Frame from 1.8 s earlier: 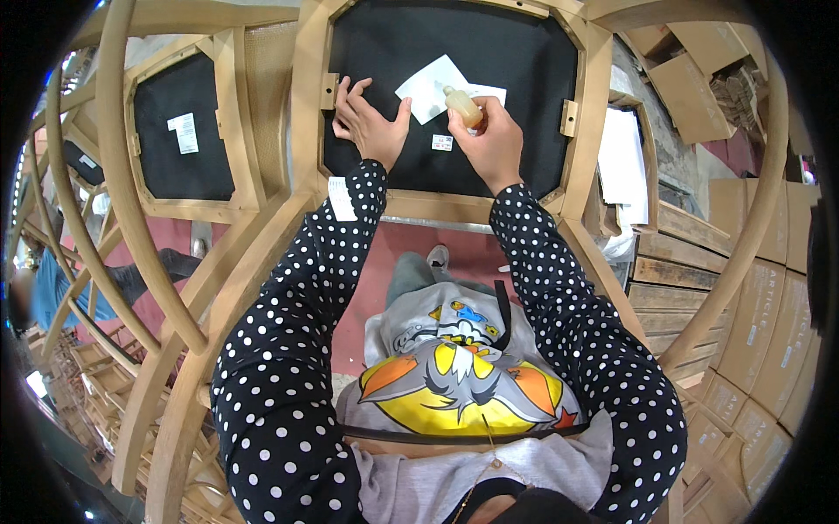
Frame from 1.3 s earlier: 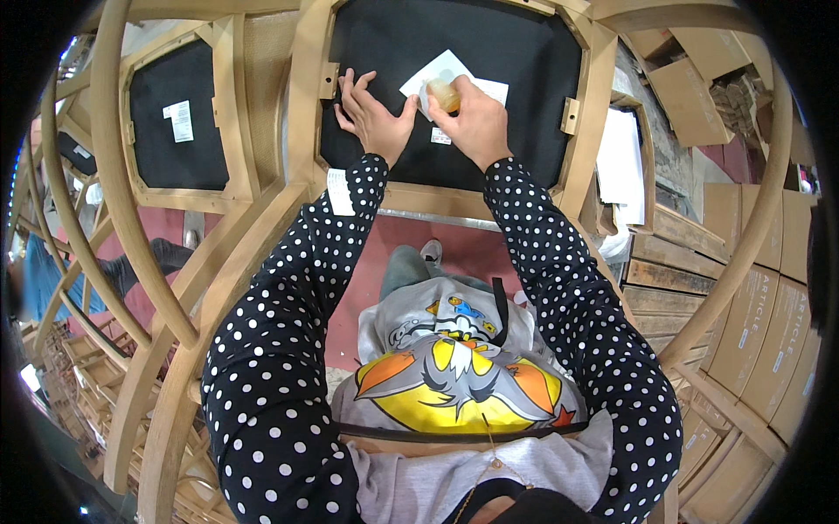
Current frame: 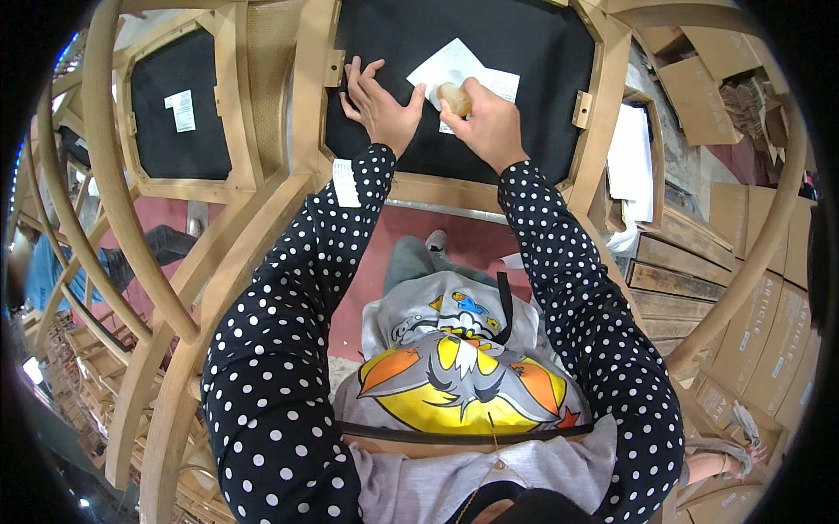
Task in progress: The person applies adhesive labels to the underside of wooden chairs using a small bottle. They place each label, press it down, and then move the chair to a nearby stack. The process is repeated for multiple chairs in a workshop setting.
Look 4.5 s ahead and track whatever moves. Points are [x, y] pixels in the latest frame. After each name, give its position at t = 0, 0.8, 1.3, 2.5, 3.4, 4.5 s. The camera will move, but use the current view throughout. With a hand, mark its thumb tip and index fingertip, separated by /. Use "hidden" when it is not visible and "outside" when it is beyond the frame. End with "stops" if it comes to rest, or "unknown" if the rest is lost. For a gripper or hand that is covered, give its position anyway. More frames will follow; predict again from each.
small glue squeeze bottle: [454, 100] [460, 121] [481, 79] [524, 81] [564, 55] [550, 59]
large white paper label: hidden [444, 74] [442, 78] [449, 64] [455, 39] [447, 53]
right hand: [446, 99]/[471, 95] [449, 124]/[472, 123] [465, 83]/[489, 82] [526, 82]/[519, 91] [581, 63]/[553, 59] [567, 63]/[543, 68]

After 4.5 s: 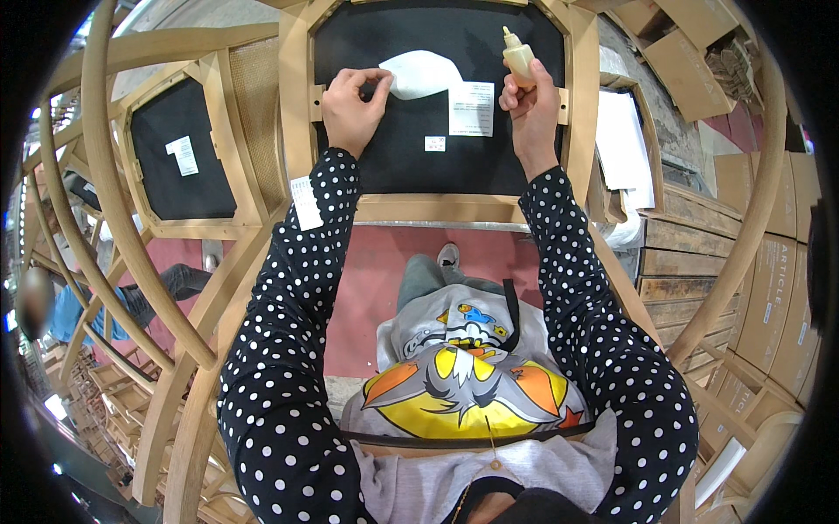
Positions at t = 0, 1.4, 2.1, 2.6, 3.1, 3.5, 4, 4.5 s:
small glue squeeze bottle: [519, 62] hidden [524, 59] [524, 68] [517, 72] [514, 74] [470, 102] [463, 113]
large white paper label: [421, 73] [440, 100] [423, 101] [417, 108] stops
left hand: [390, 80]/[384, 75] [402, 105]/[413, 92] [398, 110]/[385, 111] [391, 115]/[381, 110] [389, 122]/[378, 120] stops

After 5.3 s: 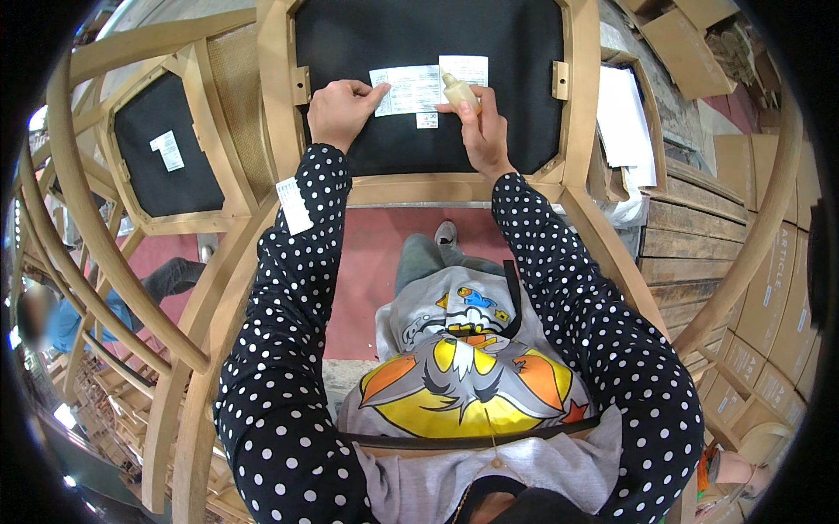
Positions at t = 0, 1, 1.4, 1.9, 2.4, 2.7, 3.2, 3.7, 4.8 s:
small glue squeeze bottle: [459, 93] [518, 64] [514, 68] [519, 63] [524, 60] [523, 54] [339, 120] [464, 9] [423, 68]
narrow white label strip: [294, 206] [294, 206] [294, 206] [294, 206] [294, 206] [294, 206] [342, 189] [388, 91] [405, 44]
left hand: [387, 87]/[365, 94] [419, 136]/[379, 88] [475, 123]/[438, 60] [412, 115]/[384, 66] [465, 125]/[436, 65] [449, 141]/[438, 86] [468, 132]/[472, 76] [418, 78]/[420, 50] [367, 70]/[391, 42]
right hand: [461, 103]/[463, 93] [519, 69]/[512, 66] [518, 72]/[511, 70] [521, 68]/[516, 66] [527, 66]/[518, 63] [526, 60]/[516, 57] [349, 125]/[343, 120] [489, 15]/[452, 22] [426, 85]/[434, 54]

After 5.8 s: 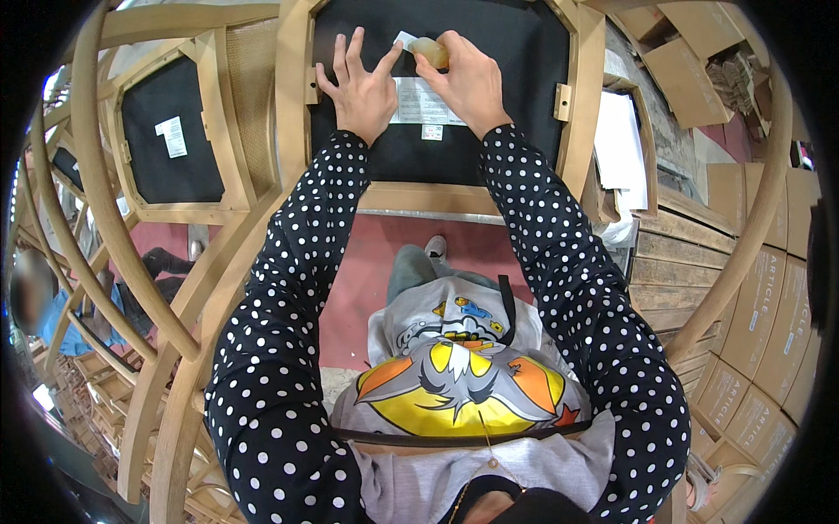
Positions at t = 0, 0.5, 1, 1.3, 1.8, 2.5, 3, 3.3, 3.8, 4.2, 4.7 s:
small glue squeeze bottle: [430, 54] [437, 60] [423, 54] [446, 66] [479, 61] [497, 53] [498, 53] [497, 53] [498, 55] [498, 55] [489, 52]
narrow white label strip: [409, 42] [410, 44] [404, 40] [408, 44] [415, 50] [420, 71] [427, 80] [427, 76] [428, 69] stops
right hand: [418, 58]/[442, 52] [425, 63]/[448, 59] [413, 58]/[435, 53] [434, 69]/[457, 65] [473, 62]/[484, 67] [508, 58]/[490, 55] [510, 58]/[492, 55] [511, 58]/[492, 55] [511, 60]/[492, 56] [511, 61]/[491, 58] [509, 51]/[485, 51]

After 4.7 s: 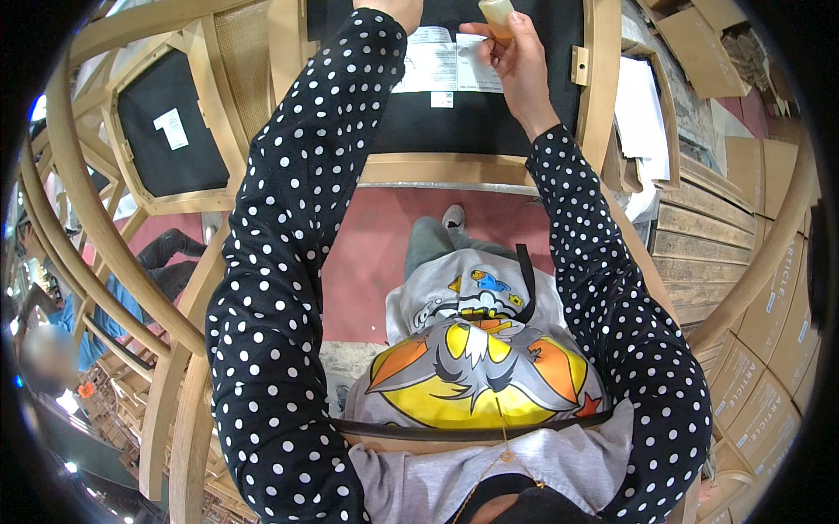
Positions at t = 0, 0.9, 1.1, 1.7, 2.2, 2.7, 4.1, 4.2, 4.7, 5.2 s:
small glue squeeze bottle: [497, 14] [478, 12] [478, 13] [476, 13] [476, 15] [476, 16] outside outside outside outside
left hand: [401, 2]/[397, 4] [402, 2]/[397, 5] [404, 1]/[398, 4] [403, 3]/[396, 4] [401, 10]/[396, 6] [403, 33]/[381, 4] [409, 30]/[380, 22] [407, 30]/[371, 19] [427, 54]/[405, 13] [477, 92]/[452, 39]
right hand: [518, 13]/[492, 14] [493, 10]/[477, 14] [492, 11]/[476, 15] [492, 12]/[475, 16] [491, 14]/[475, 18] [485, 21]/[475, 20] outside outside outside outside

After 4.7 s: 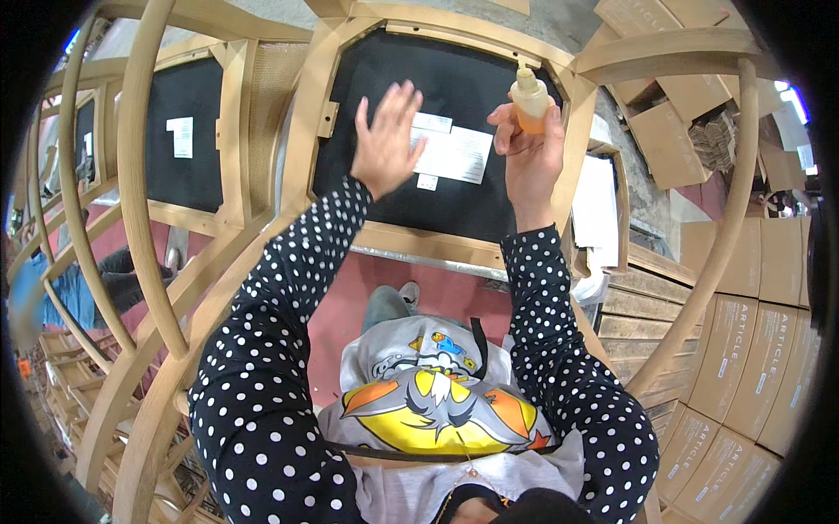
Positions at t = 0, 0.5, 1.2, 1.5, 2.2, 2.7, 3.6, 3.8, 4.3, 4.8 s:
small glue squeeze bottle: [530, 100] [531, 103] [515, 103] [458, 70] hidden outside [548, 406] [533, 397] [523, 389] hidden
left hand: [424, 138]/[416, 98] [457, 179]/[447, 128] [446, 178]/[432, 125] [428, 178]/[423, 126] [431, 172]/[428, 128] [397, 138]/[397, 98] [361, 220]/[327, 208] [347, 217]/[312, 208] [319, 208]/[294, 207] [328, 218]/[302, 205]
right hand: [556, 107]/[512, 97] [554, 106]/[513, 96] [540, 110]/[504, 104] [491, 74]/[457, 58] unknown

